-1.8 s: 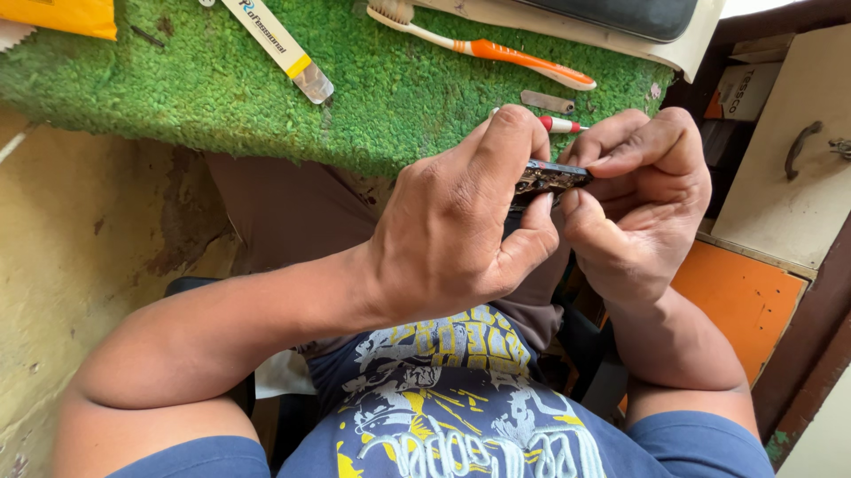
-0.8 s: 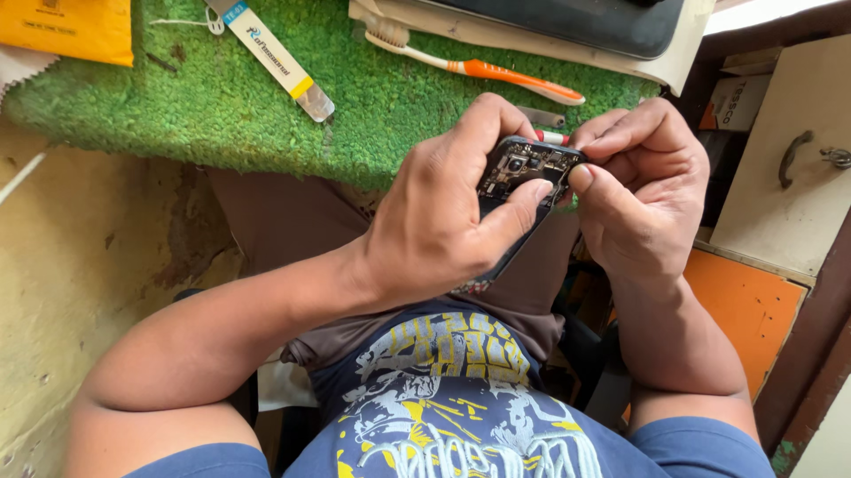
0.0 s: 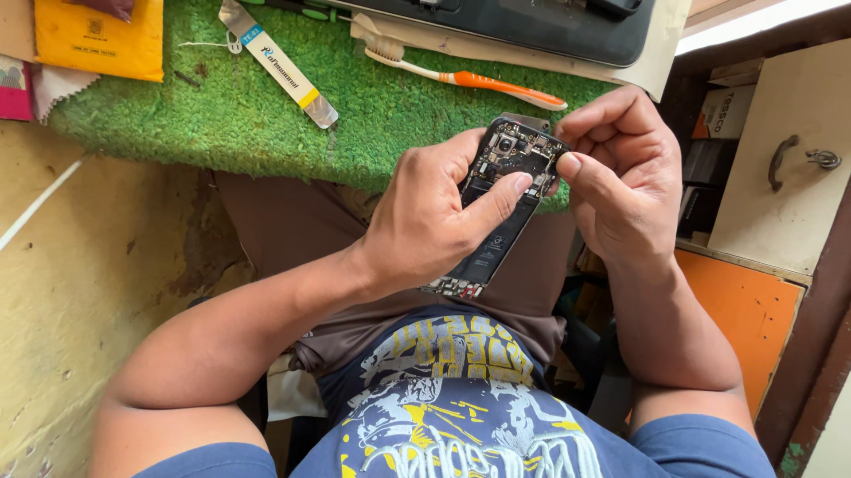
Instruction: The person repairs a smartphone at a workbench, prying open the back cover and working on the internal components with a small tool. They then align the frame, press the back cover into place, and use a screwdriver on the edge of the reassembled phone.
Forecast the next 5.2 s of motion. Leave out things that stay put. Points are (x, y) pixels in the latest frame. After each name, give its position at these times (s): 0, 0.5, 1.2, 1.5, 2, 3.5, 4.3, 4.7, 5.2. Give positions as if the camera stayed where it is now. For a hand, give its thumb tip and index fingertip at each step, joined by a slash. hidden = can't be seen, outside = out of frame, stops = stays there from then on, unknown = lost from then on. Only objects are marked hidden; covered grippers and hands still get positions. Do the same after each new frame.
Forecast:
opened smartphone with exposed battery: (497, 212) (514, 236) (498, 251) (498, 255) (491, 256) (452, 182) (364, 122) (357, 106) (362, 106)
small metal bracket with white tab: hidden outside outside outside outside outside outside (477, 94) (440, 157)
left hand: (526, 178)/(529, 153) (531, 235)/(516, 216) (529, 230)/(511, 217) (529, 231)/(516, 218) (526, 231)/(508, 222) (454, 136)/(460, 118) (362, 151)/(341, 97) (383, 150)/(348, 96) (391, 161)/(347, 102)
right hand: (568, 159)/(582, 138) (549, 223)/(555, 170) (586, 167)/(540, 166) (566, 168)/(572, 172) (549, 175)/(550, 171) (613, 47)/(603, 77) (447, 36)/outside (473, 125)/(511, 82) (440, 186)/(476, 147)

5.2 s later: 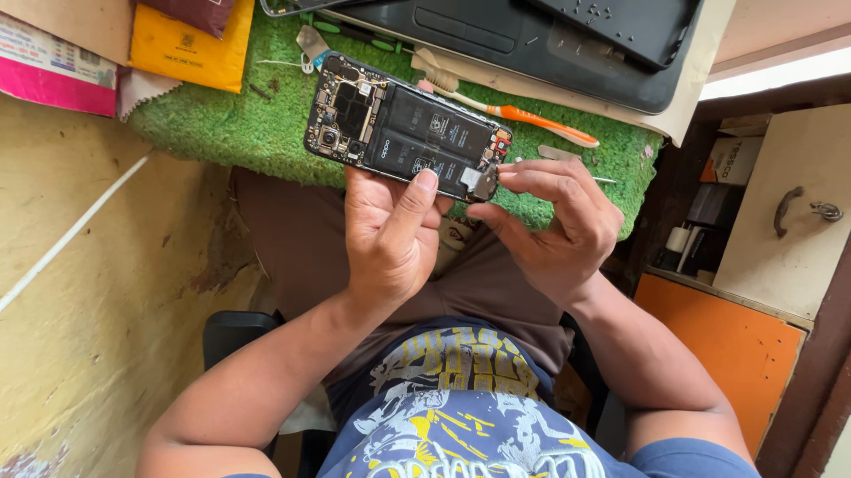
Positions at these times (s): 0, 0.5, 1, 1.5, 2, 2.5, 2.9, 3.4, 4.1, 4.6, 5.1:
opened smartphone with exposed battery: (408, 127) (409, 128) (407, 128) (410, 132) (414, 135) (419, 139) (420, 138) (420, 139) (439, 138) (451, 138) (487, 128)
small metal bracket with white tab: (480, 181) (477, 182) (477, 185) (474, 195) (476, 198) (479, 198) (479, 198) (482, 199) (498, 199) (504, 200) (538, 182)
left hand: (429, 179)/(394, 122) (431, 180)/(392, 116) (435, 185)/(397, 130) (471, 203)/(405, 129) (470, 203)/(409, 141) (470, 209)/(413, 145) (471, 210)/(412, 142) (459, 214)/(409, 144) (457, 198)/(434, 147) (456, 193)/(448, 167) (440, 164)/(411, 95)
right hand: (471, 207)/(511, 174) (479, 216)/(491, 192) (500, 218)/(484, 200) (496, 203)/(496, 202) (487, 214)/(487, 225) (488, 213)/(494, 228) (485, 213)/(492, 228) (511, 204)/(506, 222) (503, 209)/(503, 222) (504, 206)/(500, 214) (537, 186)/(532, 190)

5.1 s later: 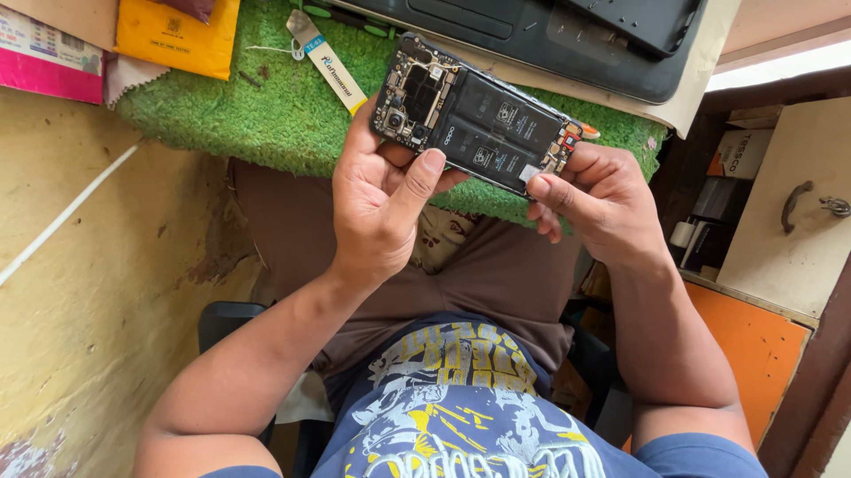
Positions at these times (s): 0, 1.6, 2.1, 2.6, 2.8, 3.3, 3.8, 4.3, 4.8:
opened smartphone with exposed battery: (476, 117) (446, 118) (416, 118) stops
blue phone mid-frame: hidden hidden hidden hidden (433, 40) (506, 157) (510, 161) (492, 151) (432, 137)
small metal bracket with white tab: (536, 174) (493, 174) (471, 175) (471, 175) (471, 175) hidden hidden hidden hidden
right hand: (536, 178)/(531, 183) (479, 195)/(516, 107) (455, 196)/(503, 112) (476, 204)/(537, 106) (521, 194)/(590, 85) (576, 228)/(599, 106) (590, 231)/(591, 125) (571, 219)/(570, 121) (539, 207)/(540, 117)

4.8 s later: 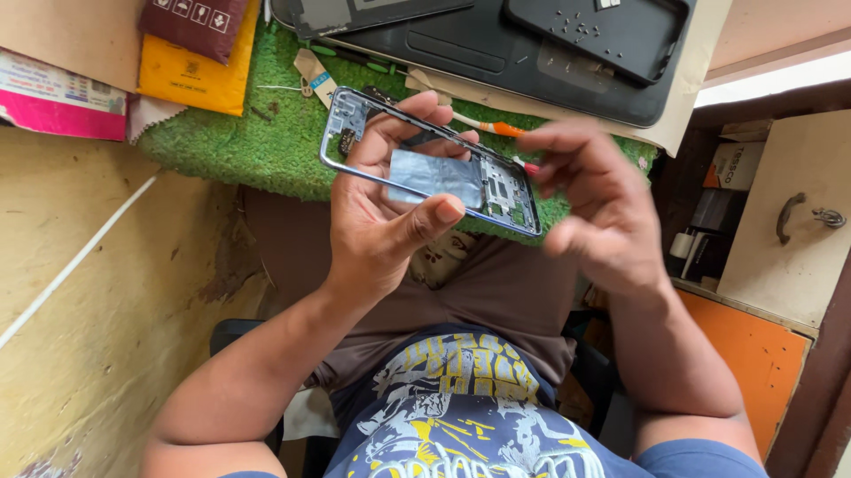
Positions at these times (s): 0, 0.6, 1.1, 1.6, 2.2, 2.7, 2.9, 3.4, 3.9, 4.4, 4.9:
blue phone mid-frame: (432, 163) (443, 168) (444, 167) (447, 167) (451, 170) (449, 169) (450, 170) (454, 168) stops
tiny phone side button: (521, 60) hidden hidden hidden hidden (489, 169) stops
left hand: (451, 211)/(429, 112) (454, 206)/(448, 111) (467, 212)/(449, 115) (478, 219)/(449, 119) (470, 218)/(453, 114) (476, 216)/(453, 118) (476, 219)/(454, 120) (479, 216)/(455, 118) (474, 211)/(459, 126) stops
right hand: (536, 227)/(535, 141) (535, 61)/(545, 62) (518, 158)/(529, 152) (495, 171)/(505, 158) (518, 151)/(525, 153) (503, 174)/(512, 164) (503, 171)/(513, 161) (501, 164)/(507, 155) (506, 168)/(503, 165) stops

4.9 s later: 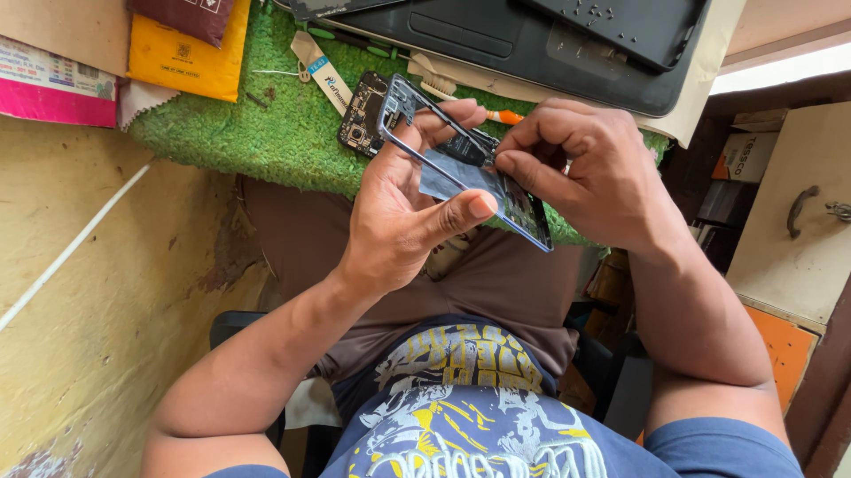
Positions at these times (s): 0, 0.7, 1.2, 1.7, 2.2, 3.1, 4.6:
blue phone mid-frame: (463, 162) (473, 158) (481, 154) stops
tiny phone side button: (492, 159) hidden hidden hidden hidden (524, 160) (517, 149)
left hand: (484, 206)/(468, 116) (493, 201)/(478, 110) (493, 184)/(483, 106) (499, 197)/(492, 112) (500, 199)/(491, 111) (506, 204)/(496, 109) (502, 193)/(488, 114)
right hand: (506, 160)/(514, 153) (523, 156)/(520, 152) (534, 165)/(518, 148) (530, 172)/(528, 157) (526, 173)/(521, 156) (541, 163)/(540, 146) (530, 151)/(536, 139)

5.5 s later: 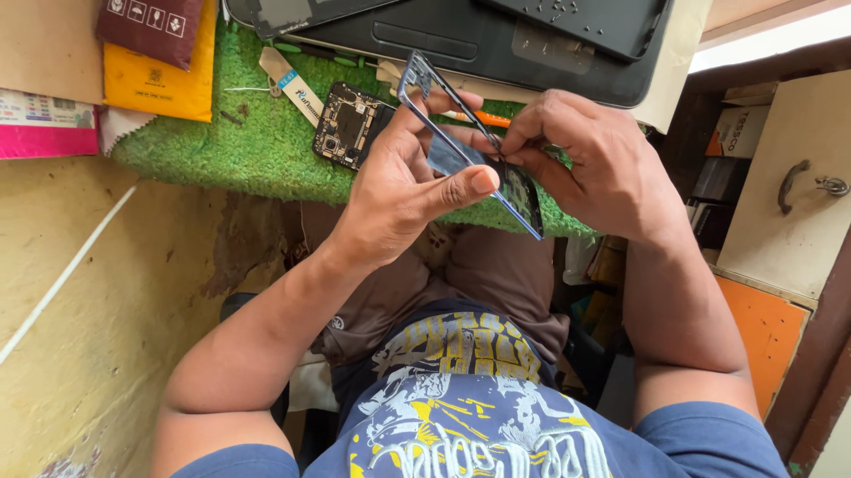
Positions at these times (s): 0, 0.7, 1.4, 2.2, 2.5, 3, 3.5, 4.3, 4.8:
blue phone mid-frame: (469, 146) (482, 153) (482, 153) (479, 152) (479, 152) (479, 153) (471, 145) (434, 144) (475, 207)
left hand: (483, 181)/(472, 103) (508, 223)/(475, 112) (507, 221)/(475, 111) (509, 214)/(471, 113) (508, 214)/(471, 113) (510, 212)/(476, 111) (490, 194)/(463, 103) (441, 202)/(417, 99) (359, 121)/(490, 156)
right hand: (519, 156)/(522, 142) (519, 135)/(528, 126) (521, 137)/(533, 128) (514, 139)/(528, 122) (513, 137)/(520, 123) (519, 137)/(524, 128) (538, 114)/(534, 110) (526, 200)/(506, 74) (568, 207)/(500, 86)

